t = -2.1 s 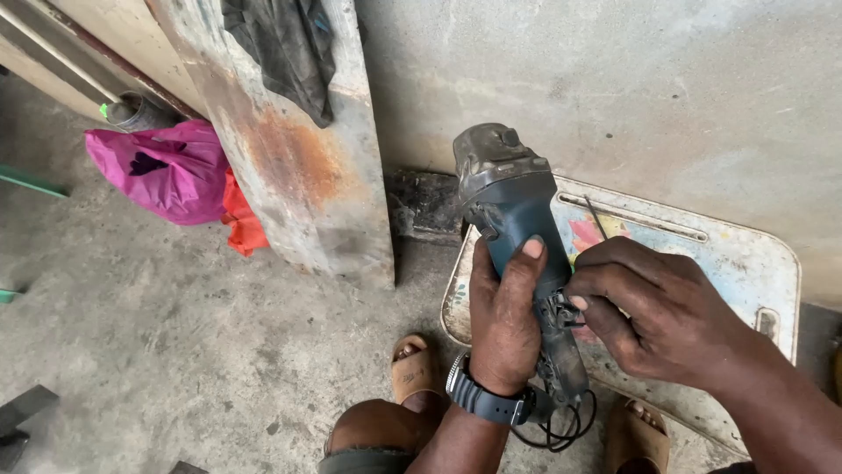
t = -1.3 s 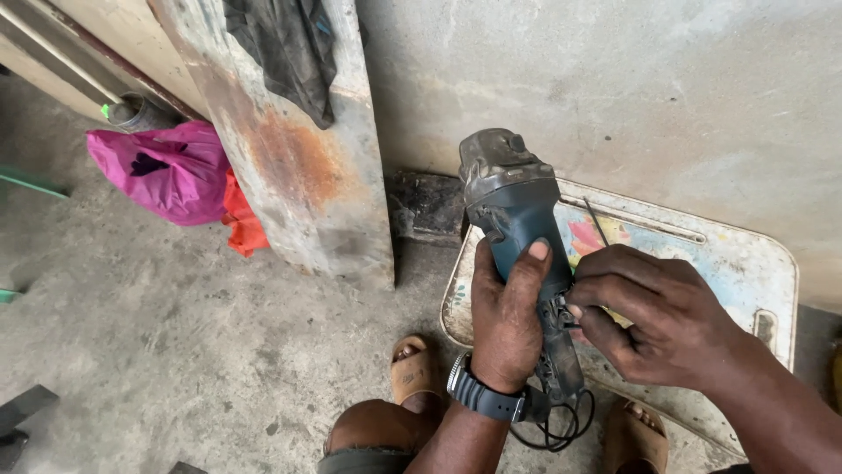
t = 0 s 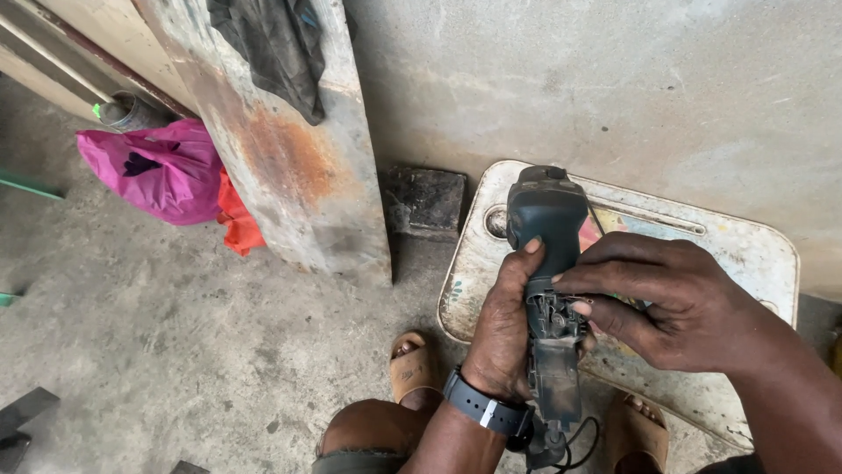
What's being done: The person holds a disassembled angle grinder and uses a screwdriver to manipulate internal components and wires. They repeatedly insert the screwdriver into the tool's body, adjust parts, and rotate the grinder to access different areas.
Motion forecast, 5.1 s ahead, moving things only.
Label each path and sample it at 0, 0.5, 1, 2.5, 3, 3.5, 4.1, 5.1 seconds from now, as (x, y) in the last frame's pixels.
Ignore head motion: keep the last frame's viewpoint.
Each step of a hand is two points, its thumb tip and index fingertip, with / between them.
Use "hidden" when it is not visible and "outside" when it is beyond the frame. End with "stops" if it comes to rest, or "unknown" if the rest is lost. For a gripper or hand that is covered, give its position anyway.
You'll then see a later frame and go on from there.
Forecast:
dark teal angle grinder: (550, 261) (552, 260) (522, 243) (512, 235) (510, 245) (513, 257) (505, 272) (506, 249)
left hand: (532, 239)/(579, 265) (539, 243)/(573, 246) (531, 249)/(528, 224) (519, 246)/(485, 216) (486, 240)/(528, 249) (480, 263)/(542, 240) (498, 295)/(491, 252) (517, 260)/(501, 213)
right hand: (583, 306)/(559, 281) (575, 296)/(569, 289) (575, 315)/(572, 298) (573, 294)/(561, 288) (552, 306)/(552, 288) (551, 332)/(546, 320) (554, 347)/(548, 332) (563, 314)/(561, 308)

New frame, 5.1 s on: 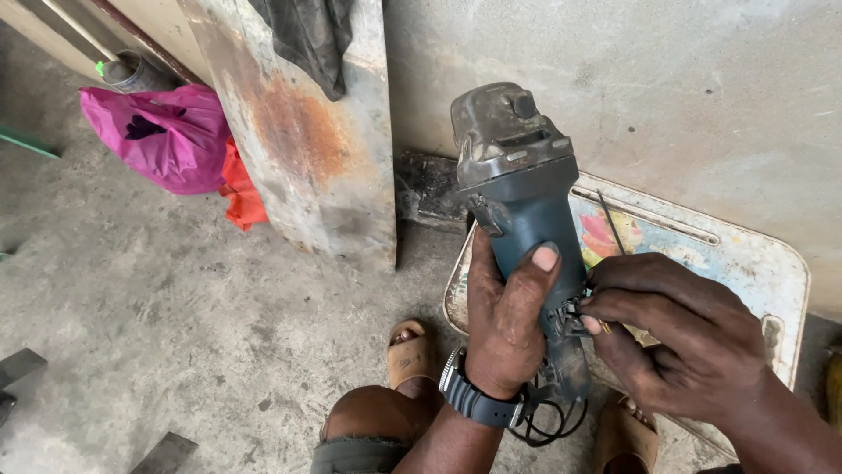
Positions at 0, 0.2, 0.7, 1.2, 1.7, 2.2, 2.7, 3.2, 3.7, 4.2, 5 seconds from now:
dark teal angle grinder: (535, 242) (536, 240) (539, 235) (549, 239) (549, 242) (551, 244) (554, 246) (556, 248) (554, 248) (552, 247) (531, 237)
left hand: (549, 254)/(531, 205) (547, 247)/(533, 208) (542, 239)/(523, 207) (541, 234)/(554, 216) (541, 233)/(560, 218) (542, 233)/(568, 239) (549, 235)/(563, 225) (551, 236)/(561, 225) (550, 236)/(556, 224) (548, 237)/(557, 226) (532, 240)/(536, 210)
right hand: (592, 313)/(590, 307) (586, 313)/(588, 305) (595, 305)/(591, 293) (591, 295)/(588, 288) (592, 295)/(589, 282) (586, 290)/(587, 278) (581, 298)/(579, 283) (586, 299)/(584, 285) (592, 292)/(588, 284) (588, 292)/(585, 283) (583, 322)/(589, 298)

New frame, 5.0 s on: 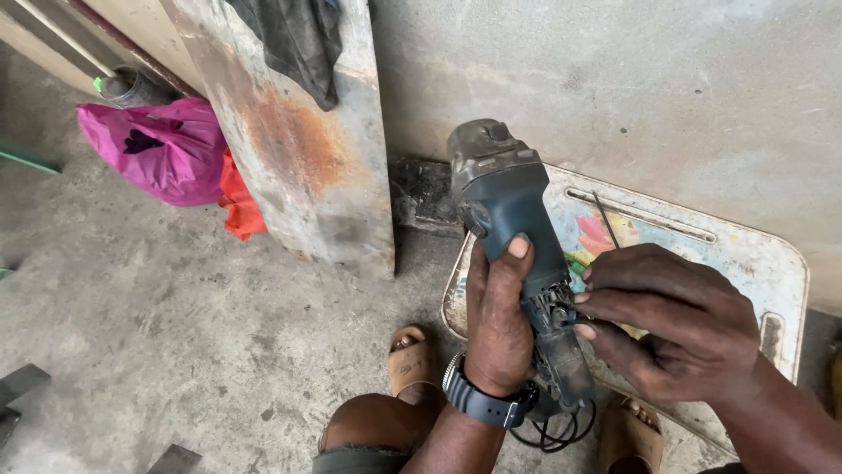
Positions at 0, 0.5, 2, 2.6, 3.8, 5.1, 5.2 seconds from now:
left hand: (523, 244)/(527, 213) (523, 271)/(518, 237) (522, 241)/(535, 221) (520, 241)/(529, 220) (529, 238)/(540, 226) (534, 242)/(532, 223) (536, 244)/(533, 223)
right hand: (575, 325)/(581, 301) (575, 335)/(582, 311) (570, 304)/(567, 279) (573, 304)/(570, 280) (572, 288)/(572, 285) (575, 303)/(570, 293) (573, 295)/(570, 293)

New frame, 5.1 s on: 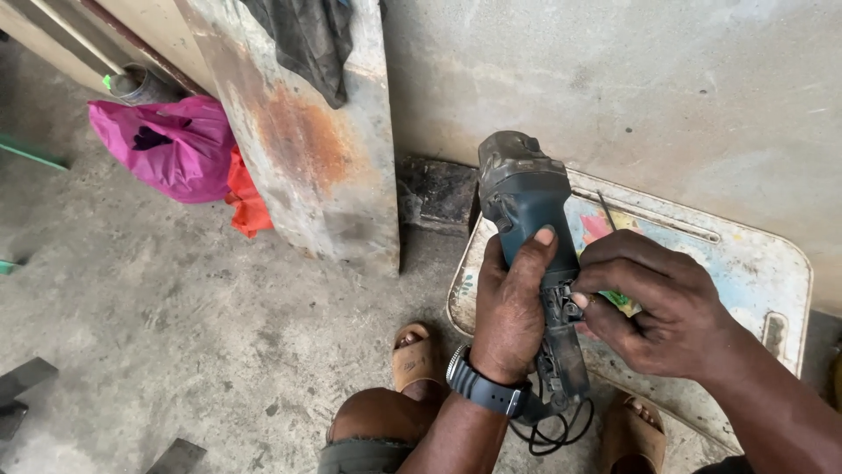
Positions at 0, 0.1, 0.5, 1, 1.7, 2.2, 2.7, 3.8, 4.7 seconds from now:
right hand: (584, 296)/(579, 287) (582, 289)/(578, 287) (580, 286)/(574, 281) (573, 296)/(569, 283) (575, 289)/(573, 280) (577, 295)/(571, 283) (580, 296)/(579, 283) (575, 297)/(567, 268) (581, 276)/(582, 273)

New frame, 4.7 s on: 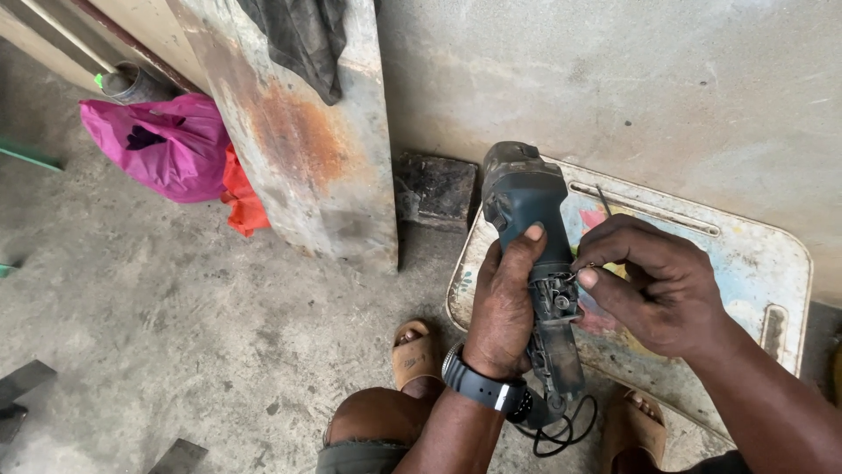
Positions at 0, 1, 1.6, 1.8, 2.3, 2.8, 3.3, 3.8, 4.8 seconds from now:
dark teal angle grinder: (541, 237) (555, 249) (544, 248) (544, 247) (540, 244) (539, 244) (532, 246) (544, 298) (600, 302)
left hand: (537, 229)/(551, 220) (558, 241)/(561, 229) (564, 246)/(545, 236) (561, 246)/(546, 235) (551, 241)/(540, 217) (552, 242)/(539, 218) (522, 253)/(528, 221) (528, 315)/(542, 285) (605, 322)/(613, 281)
right hand: (582, 274)/(584, 271) (596, 306)/(587, 284) (598, 304)/(600, 290) (602, 306)/(604, 292) (611, 310)/(593, 272) (594, 303)/(593, 290) (652, 282)/(652, 257) (629, 448)/(641, 405) (618, 384)/(634, 339)

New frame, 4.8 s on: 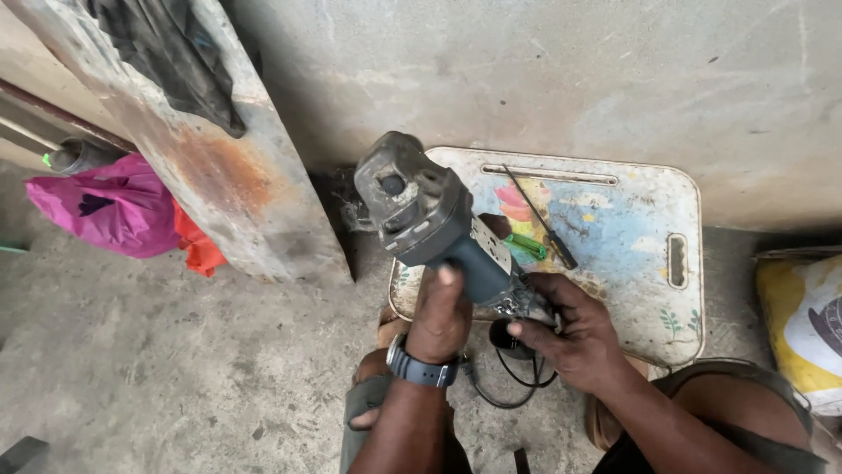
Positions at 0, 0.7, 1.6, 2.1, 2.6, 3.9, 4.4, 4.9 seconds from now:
dark teal angle grinder: (471, 258) (438, 261) (433, 264) (395, 263) (405, 257) (410, 248) (401, 255) (405, 261)
left hand: (452, 270)/(472, 237) (438, 271)/(436, 222) (405, 250)/(427, 221) (356, 254)/(401, 224) (397, 247)/(385, 218) (412, 233)/(402, 212) (376, 242)/(364, 207) (390, 254)/(399, 228)
right hand: (511, 327)/(519, 286) (511, 303)/(525, 279) (487, 329)/(503, 297) (495, 302)/(492, 274) (456, 278)/(454, 274) (467, 264)/(464, 268) (471, 264)/(464, 258) (450, 281)/(452, 276)

